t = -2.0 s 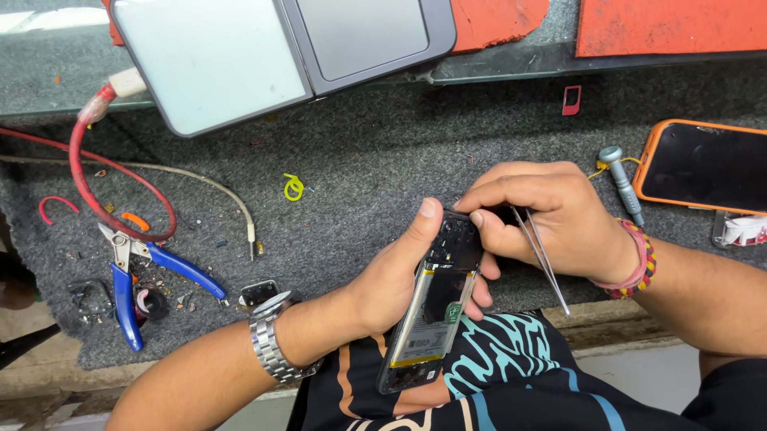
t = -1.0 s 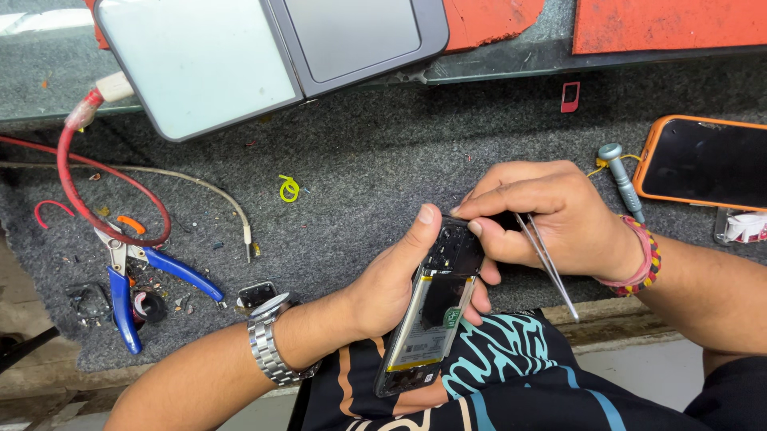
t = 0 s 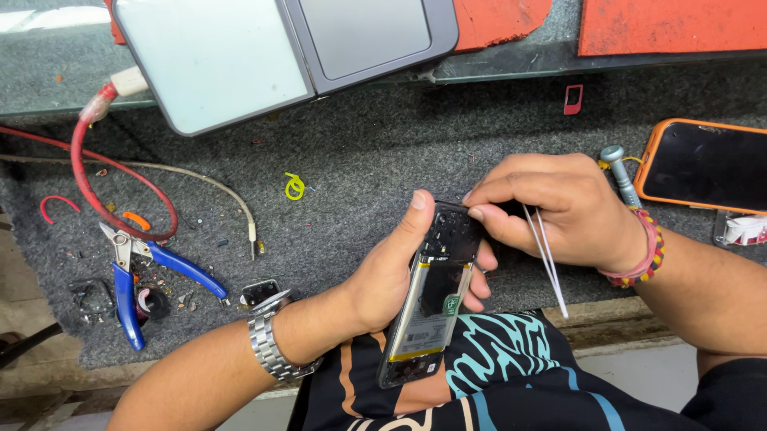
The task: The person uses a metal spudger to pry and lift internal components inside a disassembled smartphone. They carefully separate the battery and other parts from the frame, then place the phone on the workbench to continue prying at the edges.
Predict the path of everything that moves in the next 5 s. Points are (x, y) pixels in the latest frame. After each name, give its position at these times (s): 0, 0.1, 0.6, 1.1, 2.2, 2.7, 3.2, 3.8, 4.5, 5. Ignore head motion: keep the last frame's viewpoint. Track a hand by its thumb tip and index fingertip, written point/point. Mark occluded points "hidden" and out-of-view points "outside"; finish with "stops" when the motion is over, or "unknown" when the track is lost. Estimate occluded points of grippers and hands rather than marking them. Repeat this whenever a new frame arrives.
black smartphone with exposed battery: (429, 295) (428, 292) (414, 237) (408, 221) (420, 217) (419, 213) (421, 214) (422, 214) (422, 209) (425, 206)
metal tweezers: (546, 257) (540, 256) (646, 197) (609, 173) (520, 227) (506, 218) (504, 237) (504, 233) (511, 211) (511, 214)
left hand: (415, 191)/(484, 262) (412, 189)/(484, 253) (350, 119)/(468, 145) (351, 115)/(456, 129) (401, 101)/(486, 125) (411, 100)/(481, 135) (417, 93)/(489, 132) (419, 99)/(488, 137) (416, 91)/(486, 130) (418, 92)/(488, 128)
right hand: (481, 213)/(479, 201) (483, 206)/(482, 197) (570, 149)/(541, 169) (618, 143)/(546, 165) (448, 228)/(477, 220) (441, 215)/(468, 208) (443, 229)/(469, 222) (446, 225)/(474, 219) (450, 210)/(482, 212) (449, 209)/(479, 207)

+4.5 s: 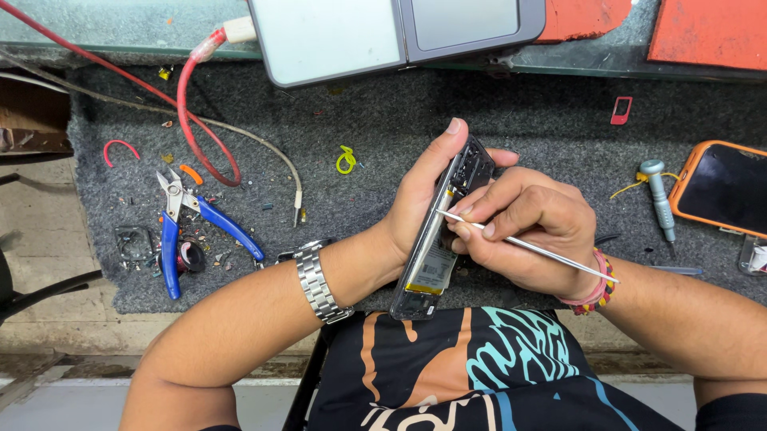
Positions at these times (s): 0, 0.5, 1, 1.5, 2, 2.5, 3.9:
metal tweezers: (527, 245) (527, 248) (542, 272) (521, 268) (518, 286) (516, 301) (529, 275)
left hand: (450, 118)/(511, 163) (451, 119)/(512, 161) (456, 119)/(510, 163) (464, 123)/(511, 166) (472, 117)/(517, 162) (475, 124)/(517, 168) (477, 123)/(518, 165)
right hand: (467, 235)/(499, 242) (467, 234)/(497, 237) (483, 210)/(480, 214) (465, 228)/(458, 215) (467, 240)/(456, 225) (462, 267)/(447, 255) (478, 235)/(464, 224)

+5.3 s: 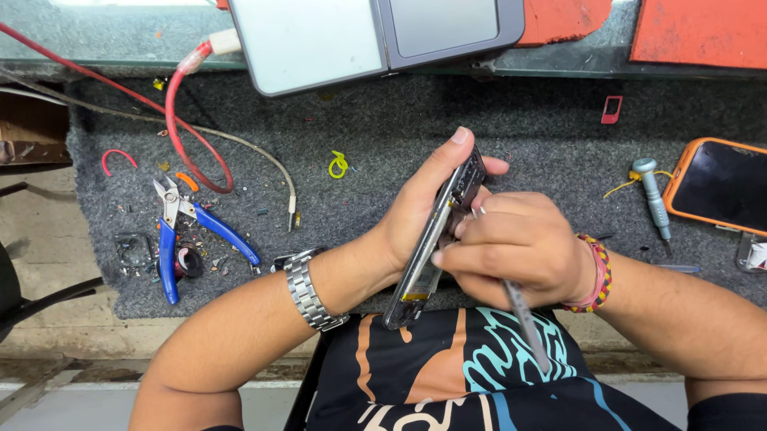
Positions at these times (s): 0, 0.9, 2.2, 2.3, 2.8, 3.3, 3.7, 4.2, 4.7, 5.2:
black smartphone with exposed battery: (431, 237) (391, 234) (459, 214) (458, 211) (462, 212) (462, 204) (461, 209) (460, 209) (455, 204) (449, 231)
metal tweezers: (515, 296) (562, 234) (673, 195) (674, 217) (563, 241) (562, 234) (549, 222) (577, 207) (646, 159) (642, 194)
left hand: (459, 127)/(503, 170) (322, 105)/(466, 103) (424, 143)/(513, 155) (427, 139)/(513, 148) (440, 157)/(511, 153) (454, 160)/(508, 141) (460, 162)/(512, 145) (457, 166)/(513, 149) (442, 157)/(504, 136) (400, 207)/(508, 128)
right hand: (459, 270)/(451, 258) (497, 198)/(478, 198) (666, 165)/(599, 149) (636, 169)/(612, 174) (496, 230)/(525, 231) (496, 226)/(523, 226) (493, 230)/(518, 224) (507, 213)/(533, 210) (563, 145)/(594, 144) (573, 171)/(605, 165)

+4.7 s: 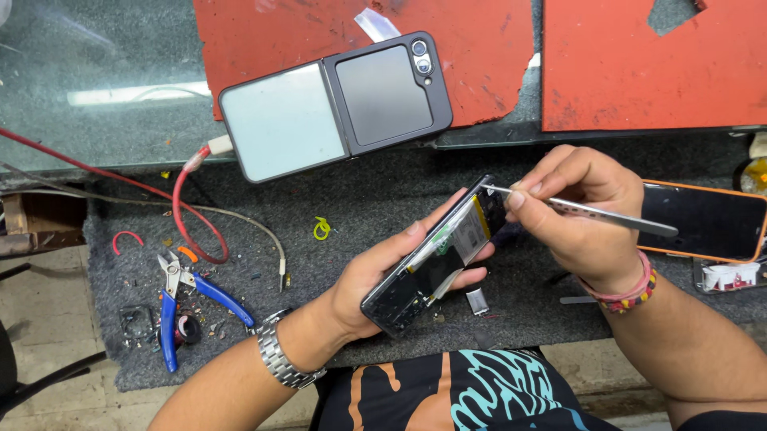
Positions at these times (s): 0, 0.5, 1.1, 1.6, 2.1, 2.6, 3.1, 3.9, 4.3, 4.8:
black smartphone with exposed battery: (436, 256) (430, 280) (428, 288) (432, 292) (432, 289) (440, 271) (444, 273) (444, 272) (445, 273) (410, 270)
metal tweezers: (579, 210) (577, 238) (567, 261) (583, 268) (633, 239) (525, 225) (502, 229) (484, 228) (480, 227) (485, 211)
left hand: (420, 220)/(470, 197) (388, 264)/(469, 194) (433, 252)/(464, 199) (439, 257)/(468, 206) (432, 248)/(465, 204) (442, 249)/(455, 207) (449, 261)/(449, 196) (451, 254)/(451, 190) (453, 255)/(452, 189) (429, 232)/(437, 205)
right hand: (516, 203)/(538, 201) (524, 223)/(547, 217) (501, 240)/(526, 250) (507, 242)/(539, 252) (561, 200)/(548, 197) (469, 242)/(471, 222) (470, 246)/(469, 230) (477, 238)/(467, 225) (473, 241)/(469, 227) (461, 227)/(465, 205)

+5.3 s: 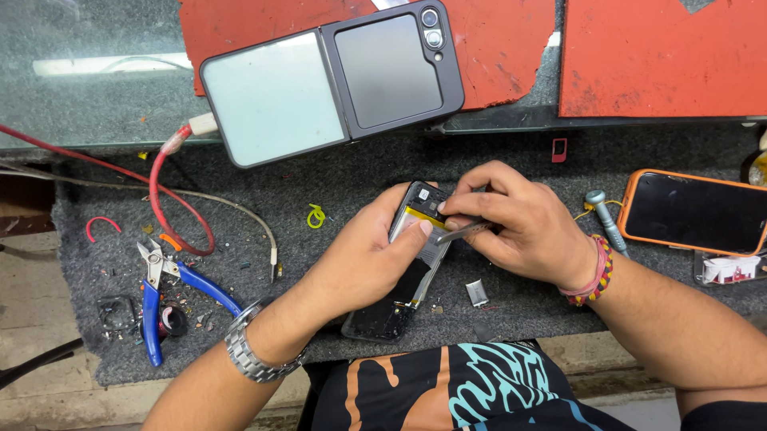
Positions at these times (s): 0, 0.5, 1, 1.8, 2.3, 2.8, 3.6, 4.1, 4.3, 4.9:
black smartphone with exposed battery: (410, 263) (411, 257) (405, 249) (407, 244) (389, 252) (396, 261) (448, 268) stops
metal tweezers: (470, 229) (489, 233) (542, 201) (524, 226) (538, 223) (533, 247) (517, 293) (516, 286) (510, 290) (508, 285)
left hand: (428, 225)/(436, 194) (434, 224)/(439, 176) (414, 213)/(411, 153) (422, 214)/(414, 172) (413, 210)/(370, 204) (416, 213)/(396, 216) (444, 245)/(454, 228) (421, 229)/(445, 222) stops
right hand: (465, 227)/(449, 207) (464, 217)/(488, 213) (507, 187)/(483, 200) (482, 241)/(497, 233) (490, 225)/(493, 226) (483, 250)/(483, 232) (468, 266)/(469, 247) (467, 260)/(473, 243) (465, 260)/(466, 239) (464, 260)/(466, 240)

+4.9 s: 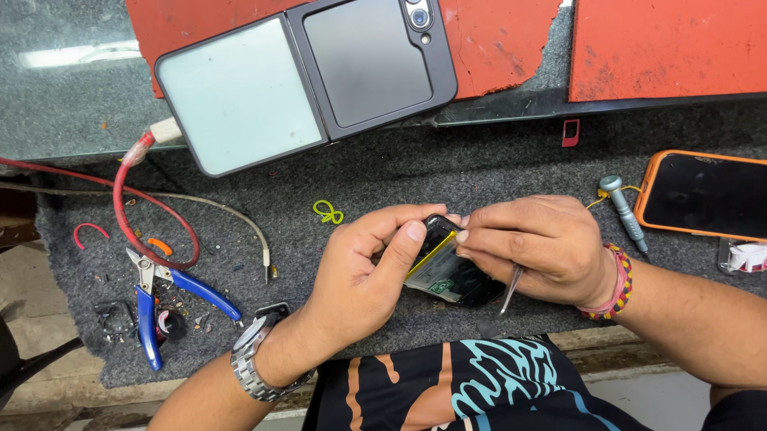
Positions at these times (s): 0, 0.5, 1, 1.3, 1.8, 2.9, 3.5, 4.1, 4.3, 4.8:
black smartphone with exposed battery: (447, 263) (452, 257) (441, 255) (443, 256) (447, 255) (447, 258) (472, 273) (485, 298) (485, 298) (478, 280)
metal tweezers: (513, 283) (576, 247) (524, 265) (519, 264) (498, 256) (502, 244) (540, 268) (546, 299) (544, 298) (569, 283)
left hand: (418, 227)/(441, 212) (438, 242)/(428, 206) (436, 234)/(423, 201) (435, 235)/(423, 202) (431, 231)/(421, 198) (441, 245)/(440, 204) (444, 309)/(465, 206) (478, 370)/(488, 232) (479, 370)/(490, 230) (464, 335)/(475, 210)
right hand: (466, 255)/(468, 236) (624, 254)/(539, 237) (478, 254)/(503, 257) (470, 252)/(497, 259) (465, 252)/(489, 262) (465, 220)/(464, 204) (493, 247)/(490, 222) (507, 262)/(520, 253) (507, 264)/(521, 254) (518, 252)/(520, 242)

